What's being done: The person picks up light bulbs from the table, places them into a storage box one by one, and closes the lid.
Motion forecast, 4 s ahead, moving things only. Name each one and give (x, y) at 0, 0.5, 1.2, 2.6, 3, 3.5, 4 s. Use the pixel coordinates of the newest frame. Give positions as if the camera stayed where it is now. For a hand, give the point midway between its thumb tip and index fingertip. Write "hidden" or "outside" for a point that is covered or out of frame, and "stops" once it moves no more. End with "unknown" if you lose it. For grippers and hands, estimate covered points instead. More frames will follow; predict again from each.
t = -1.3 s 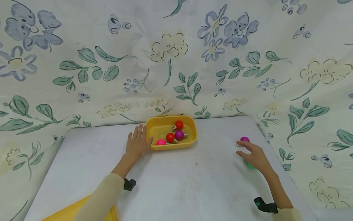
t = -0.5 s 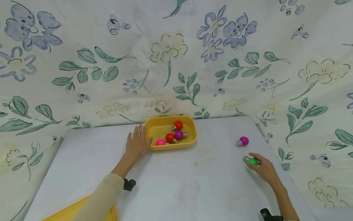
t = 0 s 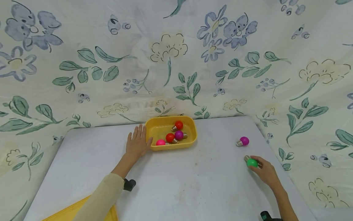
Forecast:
green light bulb: (252, 163) (249, 163) (241, 157) (204, 133) (191, 127) (178, 124) (170, 124)
right hand: (240, 162) (239, 162) (231, 156) (194, 133) (182, 127) (168, 123) (161, 124)

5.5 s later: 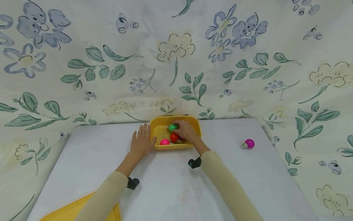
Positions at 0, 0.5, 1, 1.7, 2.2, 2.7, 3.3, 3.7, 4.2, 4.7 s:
right hand: (163, 127) (164, 127) (165, 128) (166, 127) (170, 125) (184, 124) (204, 124) (215, 128) (230, 133) (237, 138)

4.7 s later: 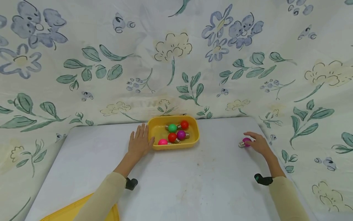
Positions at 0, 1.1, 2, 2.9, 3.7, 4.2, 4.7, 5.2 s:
purple light bulb: (246, 142) (247, 143) (237, 137) (222, 131) (198, 127) (183, 125) (172, 126) (167, 128)
right hand: (235, 137) (235, 141) (227, 136) (212, 130) (187, 126) (173, 124) (162, 125) (157, 127)

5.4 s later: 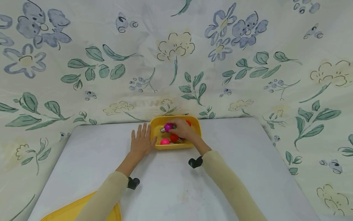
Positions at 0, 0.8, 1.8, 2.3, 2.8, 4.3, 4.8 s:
right hand: (158, 127) (155, 129) (155, 131) (155, 132) (156, 132) (161, 133) (164, 137)

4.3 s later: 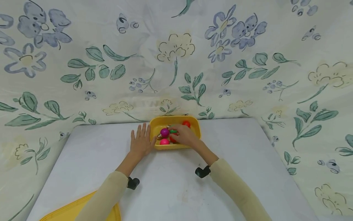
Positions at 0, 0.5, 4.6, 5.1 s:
yellow plastic lid: (88, 211) (88, 211) (98, 201) (109, 194)
right hand: (160, 133) (164, 137) (122, 187) (134, 178)

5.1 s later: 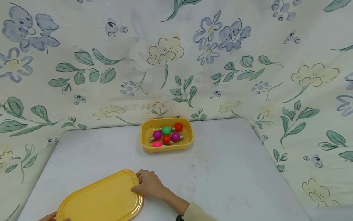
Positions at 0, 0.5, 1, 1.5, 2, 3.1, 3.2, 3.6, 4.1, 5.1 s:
yellow plastic lid: (100, 199) (116, 190) (130, 177) (142, 163) (151, 153) (160, 142) (161, 141) (162, 138) (164, 135) (164, 134)
right hand: (126, 182) (140, 171) (151, 160) (163, 150) (171, 142) (180, 135) (181, 134) (183, 132) stops

